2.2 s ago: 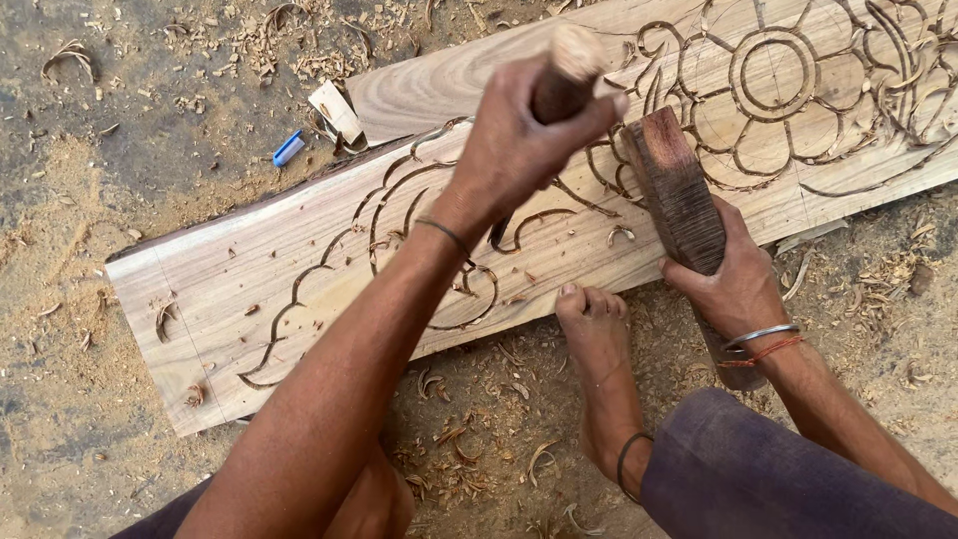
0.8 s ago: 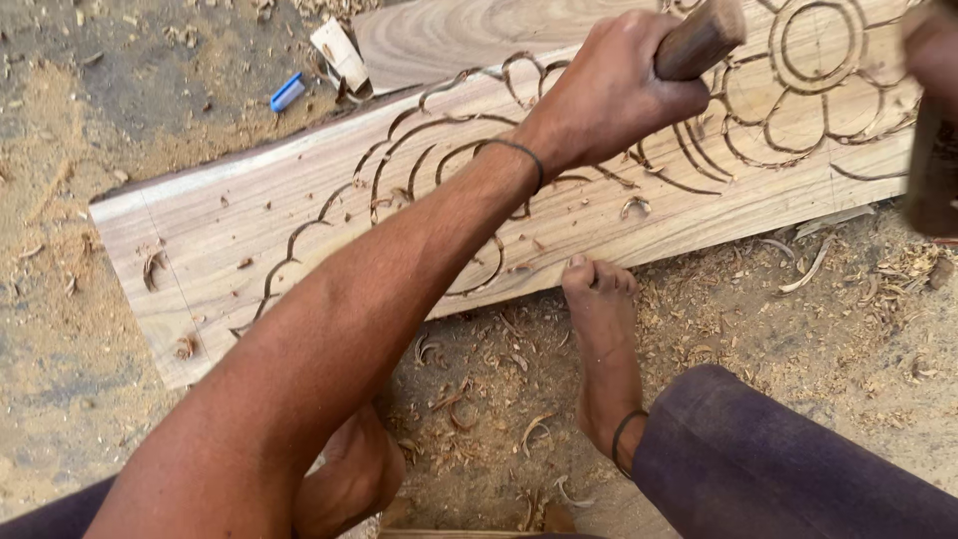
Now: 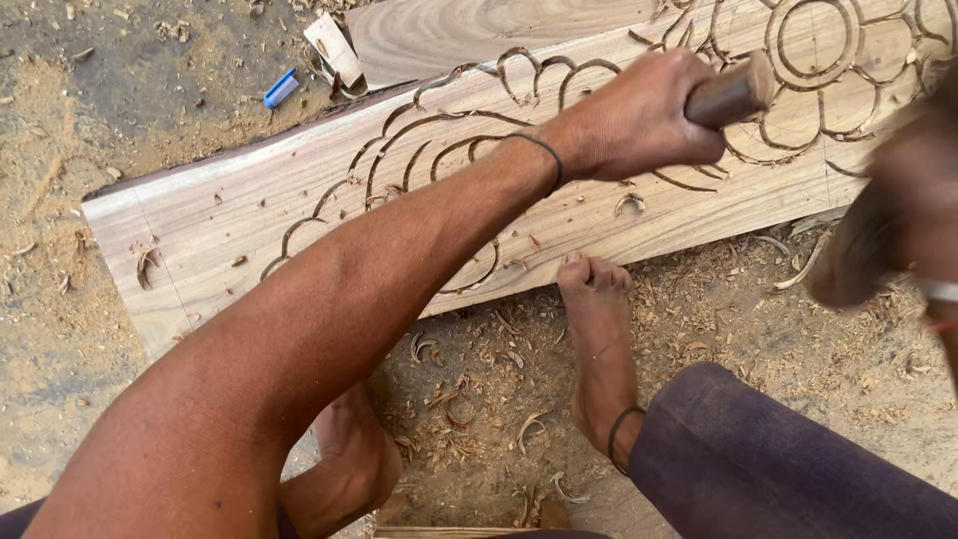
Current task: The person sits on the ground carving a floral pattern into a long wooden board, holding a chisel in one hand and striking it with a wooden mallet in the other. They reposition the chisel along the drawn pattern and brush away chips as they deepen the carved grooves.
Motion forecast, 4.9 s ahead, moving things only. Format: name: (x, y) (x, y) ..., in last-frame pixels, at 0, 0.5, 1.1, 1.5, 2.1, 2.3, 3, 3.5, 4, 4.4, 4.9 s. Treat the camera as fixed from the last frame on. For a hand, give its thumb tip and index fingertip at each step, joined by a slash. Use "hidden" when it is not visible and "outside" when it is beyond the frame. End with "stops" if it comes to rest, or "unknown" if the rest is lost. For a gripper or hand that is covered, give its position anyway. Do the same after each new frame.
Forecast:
wooden-handled chisel: (716, 102) (715, 155) (708, 162) (700, 123) (699, 84) (700, 75) (690, 35) (679, 23) (655, 8) outside outside
dark wooden block mallet: (891, 210) (856, 173) (833, 163) (836, 130) (858, 94) (908, 92) (878, 34) outside outside (903, 41) outside
left hand: (696, 156)/(683, 145) (694, 196)/(673, 187) (690, 206)/(677, 194) (684, 174)/(674, 163) (685, 133)/(668, 127) (685, 126)/(669, 122) (689, 87)/(670, 84) (681, 76)/(663, 69) (659, 59)/(642, 59) (641, 41)/(627, 43) (616, 44)/(603, 43)
right hand: (817, 170)/(899, 62) (836, 244)/(846, 240) (802, 221)/(882, 161) (832, 213)/(853, 205) (815, 144)/(837, 87) (806, 129)/(817, 97) (776, 87)/(788, 28) (779, 60)/outside (758, 38)/outside (763, 11)/outside (744, 1)/outside

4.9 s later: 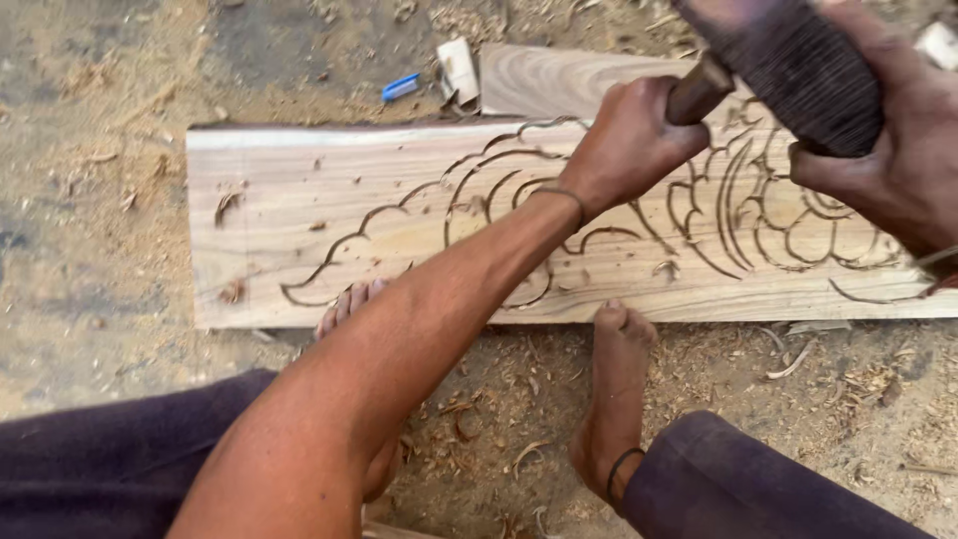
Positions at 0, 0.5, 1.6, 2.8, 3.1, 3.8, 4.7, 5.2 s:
wooden-handled chisel: (692, 97) (677, 92) (565, 54) (711, 101) (718, 126) (792, 131) (774, 97) (745, 78)
dark wooden block mallet: (808, 78) (903, 62) (729, 256) (679, 337) (681, 341) (956, 211) outside (875, 90)
left hand: (694, 138)/(680, 134) (689, 128)/(665, 129) (620, 79)/(598, 106) (766, 139)/(720, 146) (768, 154)/(737, 151) (789, 173)/(759, 165) (783, 136)/(779, 103) (753, 117)/(739, 114)
right hand: (812, 136)/(830, 22) (797, 131)/(820, 29) (717, 310)/(757, 220) (644, 371)/(707, 330) (645, 375)/(705, 335) (886, 234)/(910, 226) (900, 178)/(914, 169) (650, 308)/(648, 322)

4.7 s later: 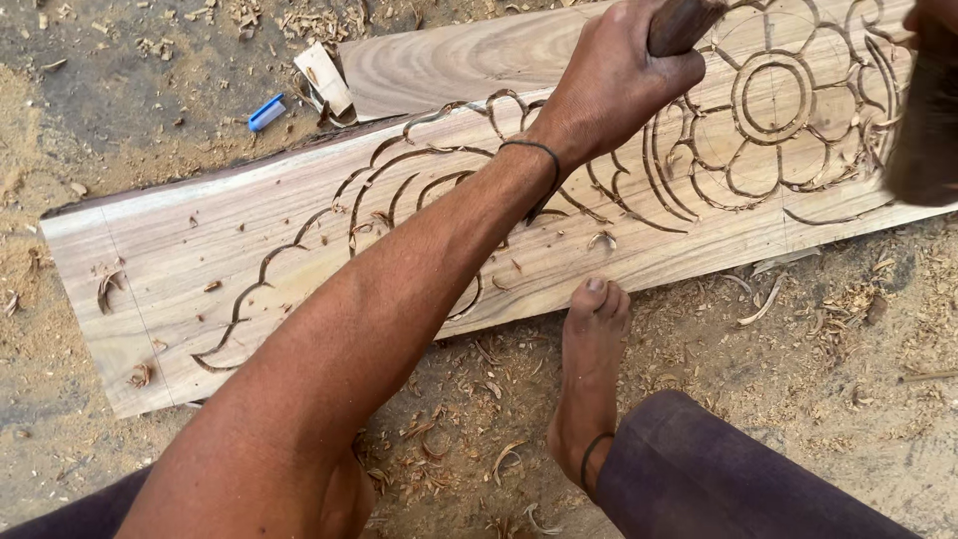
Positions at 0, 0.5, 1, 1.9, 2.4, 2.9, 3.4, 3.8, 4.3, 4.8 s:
wooden-handled chisel: (675, 27) (642, 12) outside (531, 24) (492, 42) (425, 80) (395, 132) (360, 165) (435, 200) (414, 90)
dark wooden block mallet: (925, 112) outside (893, 25) outside outside outside (423, 45) (351, 30) (371, 118) (746, 119)
left hand: (693, 70)/(685, 32) (661, 54)/(647, 52) (621, 31)/(600, 49) (562, 31)/(548, 47) (523, 34)/(514, 49) (456, 57)/(461, 77) (406, 93)/(410, 104) (379, 119)/(383, 133) (375, 133)/(386, 156) (455, 47)/(452, 94)
right hand: (835, 85)/(853, 69) (607, 278)/(612, 289) (595, 289)/(592, 305) (593, 295)/(585, 311) (596, 289)/(597, 304) (595, 291)/(595, 297) outside (440, 66)/outside (402, 38)/(318, 18) (708, 205)/(762, 66)

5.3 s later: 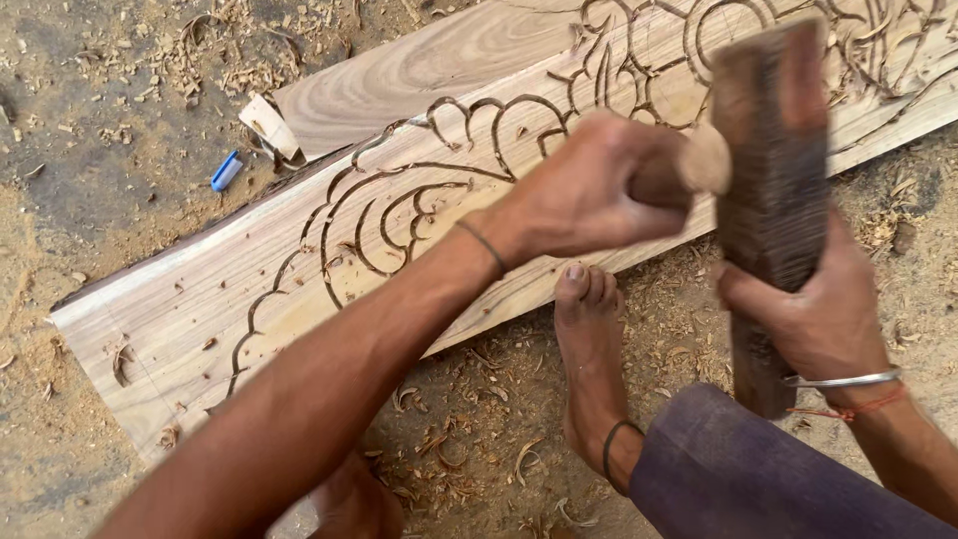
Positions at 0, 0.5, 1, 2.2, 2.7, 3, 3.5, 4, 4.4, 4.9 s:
wooden-handled chisel: (665, 175) (710, 209) (725, 161) (676, 72) (656, 52) (647, 40) (619, 36) (562, 21) (524, 22) (472, 47)
dark wooden block mallet: (772, 210) (860, 167) (877, 257) (898, 47) (820, 14) (865, 108) outside (888, 14) (816, 2) outside
left hand: (671, 208)/(673, 189) (699, 239)/(689, 223) (702, 204)/(691, 192) (669, 121)/(661, 115) (651, 100)/(634, 103) (643, 86)/(629, 89) (621, 75)/(607, 81) (586, 52)/(572, 61) (543, 45)/(533, 46) (501, 50)/(489, 63)
right hand: (716, 277)/(763, 228) (841, 237)/(868, 242) (838, 204)/(866, 192) (809, 112)/(846, 42) (810, 61)/(837, 2) (814, 35)/outside (797, 19)/outside (588, 236)/(598, 248) (597, 272)/(595, 290) (596, 260)/(604, 270)

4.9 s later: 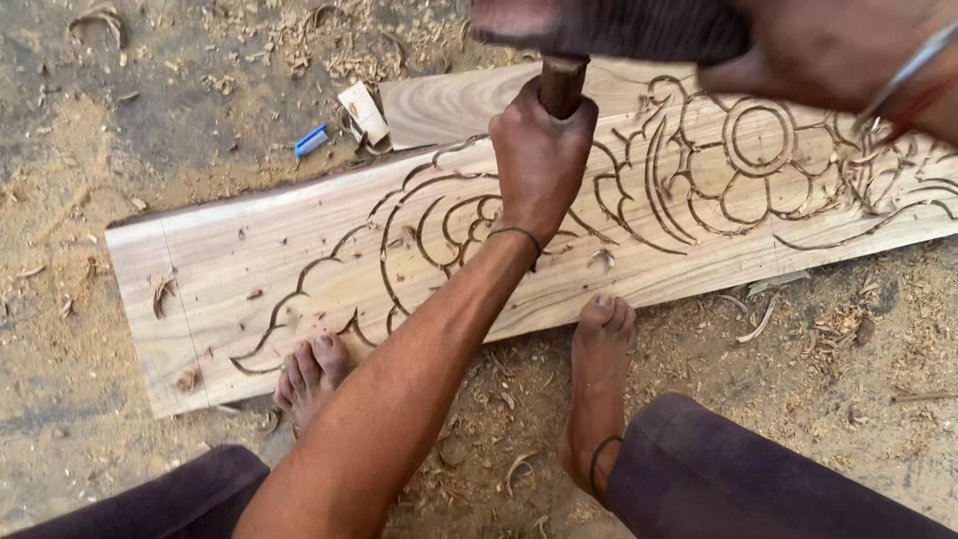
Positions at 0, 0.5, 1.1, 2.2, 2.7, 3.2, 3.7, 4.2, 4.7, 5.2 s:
wooden-handled chisel: (560, 90) (543, 118) (525, 126) (414, 216) (431, 264) (413, 265) (452, 200) (651, 190) (690, 247) (718, 275)
dark wooden block mallet: (651, 27) (611, 45) (710, 13) (423, 120) (339, 193) (294, 204) (647, 205) (673, 350) (665, 353) (663, 360)
left hand: (586, 99)/(568, 106) (586, 109)/(566, 129) (561, 120)/(550, 156) (436, 186)/(440, 204) (396, 222)/(404, 240) (380, 230)/(388, 234) (441, 143)/(433, 157) (703, 216)/(685, 197) (715, 296)/(707, 269) (720, 313)/(708, 298)
right hand: (604, 300)/(605, 312) (665, 105)/outside (614, 308)/(613, 322) (499, 140)/(409, 88) (428, 164)/(316, 129) (400, 178)/(283, 127) (626, 273)/(666, 172) (642, 391)/(677, 355) (635, 383)/(679, 343) (635, 382)/(674, 348)

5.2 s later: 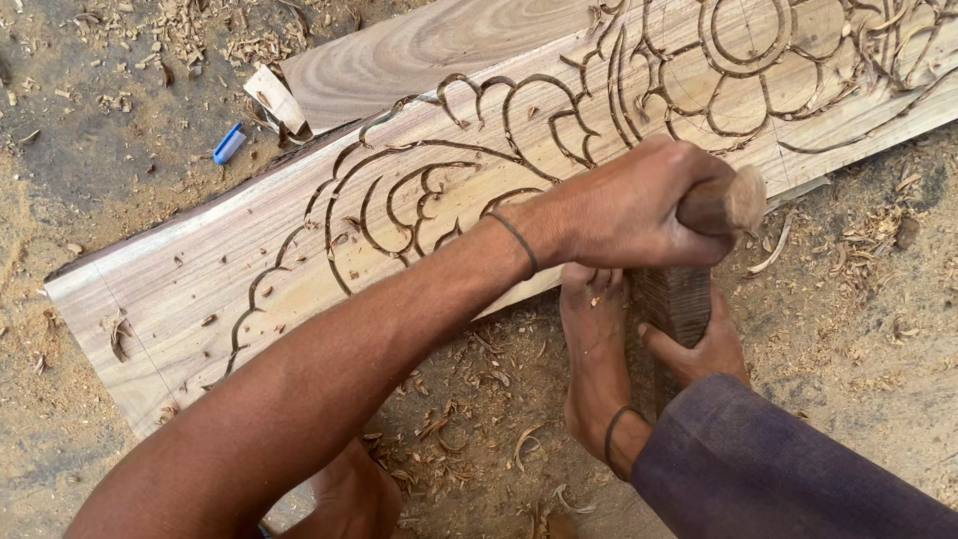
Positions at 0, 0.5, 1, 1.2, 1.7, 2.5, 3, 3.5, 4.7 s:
wooden-handled chisel: (708, 207) (725, 229) (733, 228) (732, 205) (724, 205) (676, 113) (634, 65) (606, 58) (563, 61)
dark wooden block mallet: (674, 302) (676, 309) (709, 299) (702, 291) (701, 292) (885, 201) (793, 0) (717, 3) outside
left hand: (714, 251)/(700, 235) (716, 270)/(711, 253) (722, 271)/(718, 251) (725, 258)/(715, 236) (724, 263)/(713, 237) (682, 161)/(678, 146) (646, 110)/(634, 106) (638, 106)/(620, 100) (593, 86)/(571, 90)
right hand: (645, 332)/(686, 287) (646, 330)/(684, 283) (670, 312)/(711, 269) (664, 306)/(702, 267) (667, 311)/(705, 262) (782, 144)/(822, 76) (778, 76)/outside (742, 78)/outside (723, 42)/outside

